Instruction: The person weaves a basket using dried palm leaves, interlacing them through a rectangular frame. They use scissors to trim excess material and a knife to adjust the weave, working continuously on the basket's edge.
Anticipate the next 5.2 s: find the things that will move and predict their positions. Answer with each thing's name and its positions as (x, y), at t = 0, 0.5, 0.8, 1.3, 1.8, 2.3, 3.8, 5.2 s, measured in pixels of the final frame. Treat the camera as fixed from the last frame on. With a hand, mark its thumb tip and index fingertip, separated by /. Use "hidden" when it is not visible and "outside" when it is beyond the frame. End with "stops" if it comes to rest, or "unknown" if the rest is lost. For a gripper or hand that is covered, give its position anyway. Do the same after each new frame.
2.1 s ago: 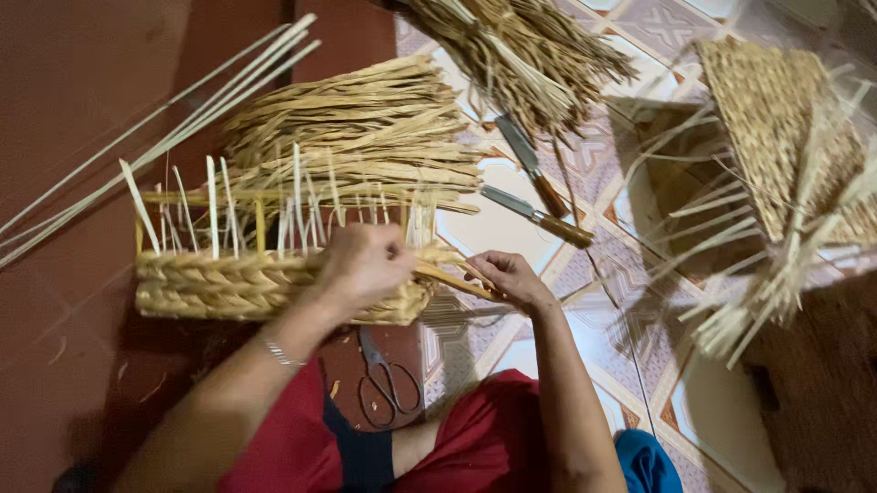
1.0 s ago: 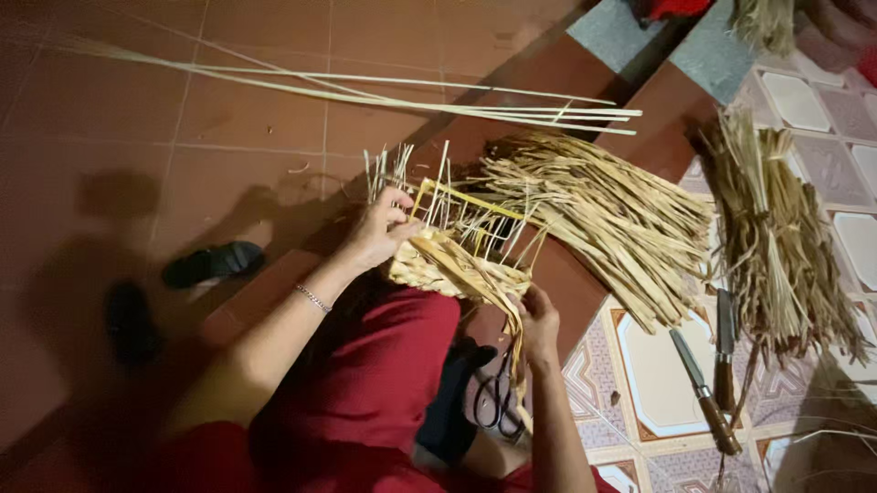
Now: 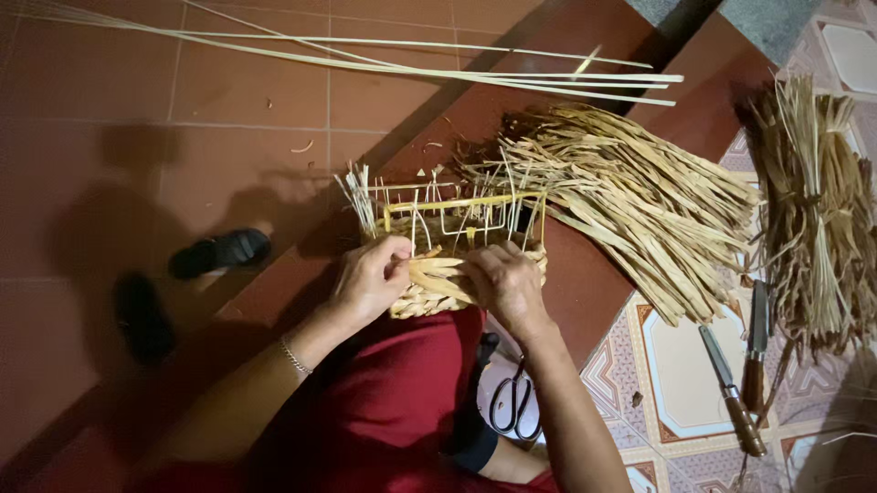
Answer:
left hand: (408, 263)/(407, 252) (413, 255)/(409, 246) (410, 273)/(413, 246) (422, 281)/(415, 275) (407, 264)/(404, 255) (406, 250)/(401, 235) (444, 279)/(416, 270) (420, 230)/(411, 230)
right hand: (462, 268)/(465, 257) (443, 274)/(432, 242) (454, 271)/(456, 262) (468, 245)/(461, 244) (434, 264)/(454, 259) (436, 267)/(448, 263) (464, 236)/(469, 234) (471, 253)/(488, 249)

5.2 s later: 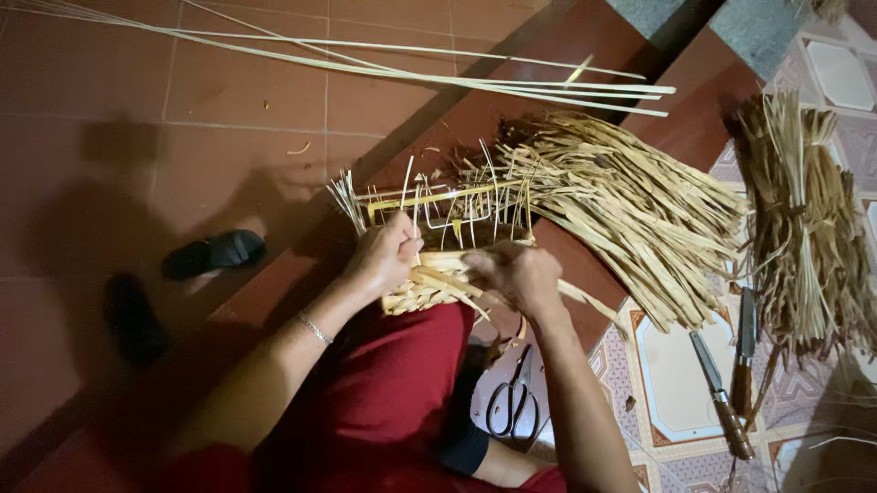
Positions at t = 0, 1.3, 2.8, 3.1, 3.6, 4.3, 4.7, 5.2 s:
partly woven basket with yellow rectangular frame: (445, 249) (444, 237) (439, 236) (439, 237) (384, 228) (332, 221) (333, 217) (362, 212)
long dried palm leaf strip: hidden hidden hidden hidden hidden (576, 267) (584, 271) (567, 308)
left hand: (418, 235)/(409, 235) (421, 234)/(433, 232) (415, 249)/(415, 246) (419, 229)/(413, 228) (373, 219)/(369, 216) (305, 216)/(302, 209) (312, 216)/(309, 211) (349, 208)/(350, 201)
right hand: (469, 258)/(485, 254) (440, 272)/(442, 259) (432, 243)/(452, 238) (438, 247)/(459, 258) (497, 263)/(500, 274) (647, 304)/(650, 298) (672, 330)/(677, 325) (707, 336)/(710, 323)

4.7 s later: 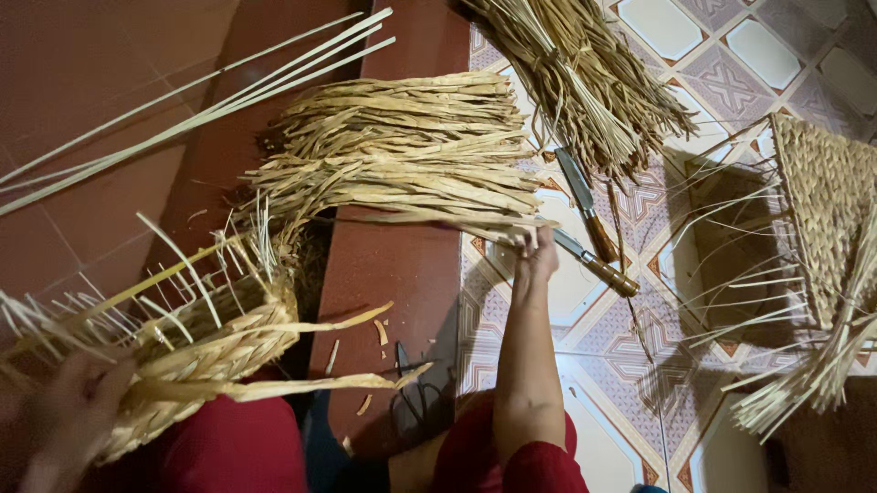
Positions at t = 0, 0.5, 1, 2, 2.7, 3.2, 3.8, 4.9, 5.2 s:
partly woven basket with yellow rectangular frame: (158, 349) (176, 327) (243, 307) (259, 302) (269, 298) (260, 300) stops
long dried palm leaf strip: (445, 218) (443, 266) (380, 275) (370, 263) (410, 164) (260, 210) (321, 205) (187, 206) (162, 218)
left hand: (128, 368)/(126, 363) (155, 337)/(154, 327) (215, 324)/(209, 323) (243, 307)/(231, 299) (268, 323)/(270, 304) (254, 308)/(252, 304) (251, 301)/(247, 286) (272, 316)/(273, 311) (278, 314)/(276, 318)
right hand: (543, 218)/(544, 211) (558, 213)/(556, 198) (389, 214)/(386, 206) (267, 325)/(270, 308) (280, 275)/(259, 273) (259, 308)/(263, 299) (268, 303)/(274, 300) (262, 308)/(262, 293) (270, 287)/(269, 283)

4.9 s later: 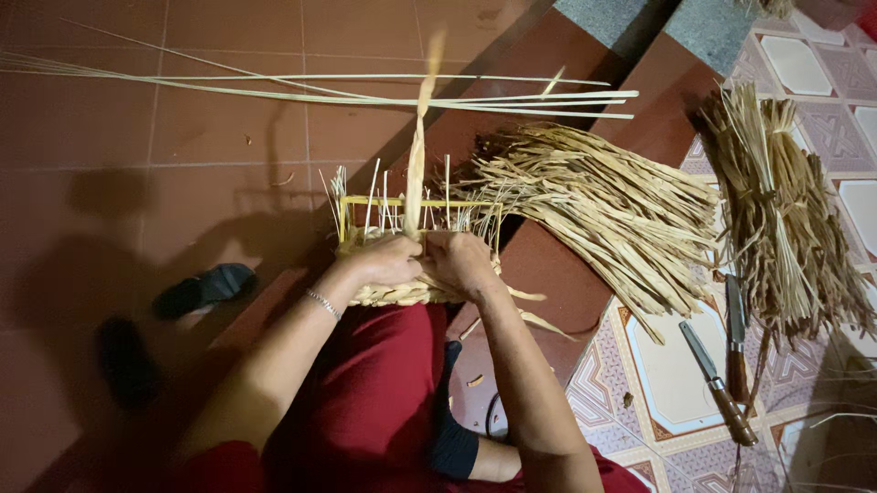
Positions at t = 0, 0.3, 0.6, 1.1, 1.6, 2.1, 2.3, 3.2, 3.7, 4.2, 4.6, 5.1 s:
long dried palm leaf strip: (417, 153) (395, 153) (397, 168) (406, 178) (352, 219) (364, 232) (383, 239) (515, 283) (510, 273) (500, 270) stops
left hand: (421, 268)/(418, 264) (426, 268)/(419, 271) (415, 215)/(399, 205) (417, 236)/(413, 232) (350, 213)/(350, 207) (356, 203)/(355, 216) (354, 203)/(352, 221) (367, 209)/(370, 215) (382, 246)/(376, 216) (383, 251)/(368, 212) (416, 244)/(422, 247) (438, 245)/(436, 256)
right hand: (420, 257)/(424, 246) (431, 245)/(430, 242) (443, 246)/(443, 243) (438, 247)/(437, 240) (463, 237)/(466, 229) (475, 236)/(469, 243) (498, 239)/(487, 255) (566, 276)/(558, 279) (526, 283)/(522, 280) (517, 292)/(520, 295) (467, 299)/(484, 284) (471, 312)/(479, 305)

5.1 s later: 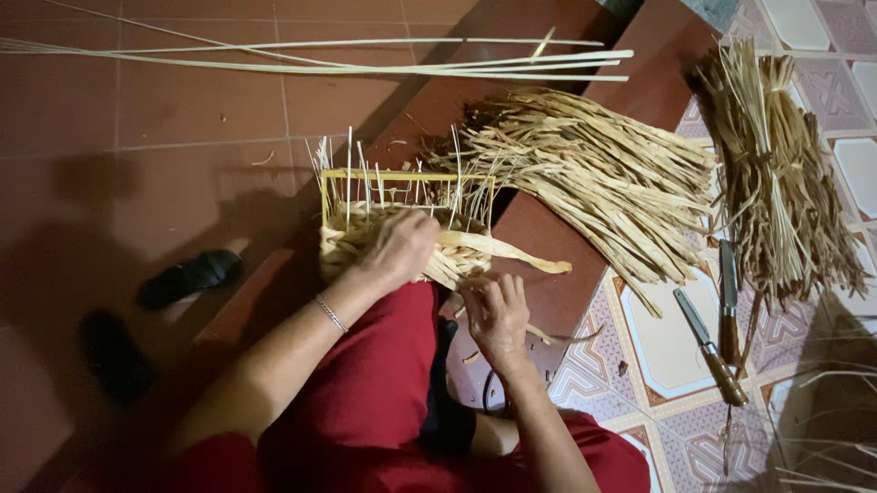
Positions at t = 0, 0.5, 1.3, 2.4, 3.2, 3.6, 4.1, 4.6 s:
long dried palm leaf strip: (493, 246) (493, 246) (493, 246) (502, 255) (511, 229) (494, 242) (490, 264) (494, 271)
left hand: (429, 221)/(427, 233) (409, 226)/(422, 218) (427, 230)/(424, 242) (422, 229)/(428, 222) (433, 266)/(417, 247) (423, 242)/(422, 234) (423, 221)/(424, 226) (425, 218)/(443, 202)
right hand: (466, 289)/(473, 281) (454, 280)/(462, 266) (462, 269)/(467, 260) (458, 270)/(462, 265) (453, 221)/(451, 213) (443, 240)/(460, 226) (454, 243)/(465, 233) (445, 285)/(461, 265)

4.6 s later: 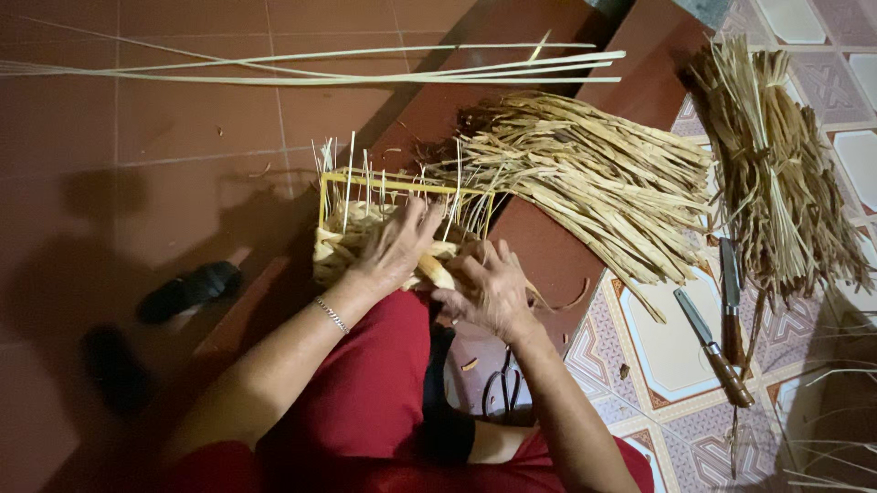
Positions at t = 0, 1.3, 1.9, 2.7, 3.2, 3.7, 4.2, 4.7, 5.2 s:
long dried palm leaf strip: (491, 277) (512, 271) (512, 271) (479, 270) hidden hidden hidden hidden hidden
left hand: (421, 225)/(437, 208) (428, 247)/(438, 221) (428, 246)/(440, 234) (437, 242)/(444, 233) (429, 249)/(429, 248) (421, 235)/(422, 231) (429, 230)/(422, 218) (442, 237)/(451, 239) (448, 276)/(432, 261)
right hand: (442, 292)/(458, 271) (436, 253)/(444, 247) (447, 250)/(451, 242) (510, 232)/(511, 230) (446, 244)/(470, 231) (443, 251)/(465, 250) (452, 282)/(475, 263) (474, 272)/(476, 265) (478, 238)/(480, 232)

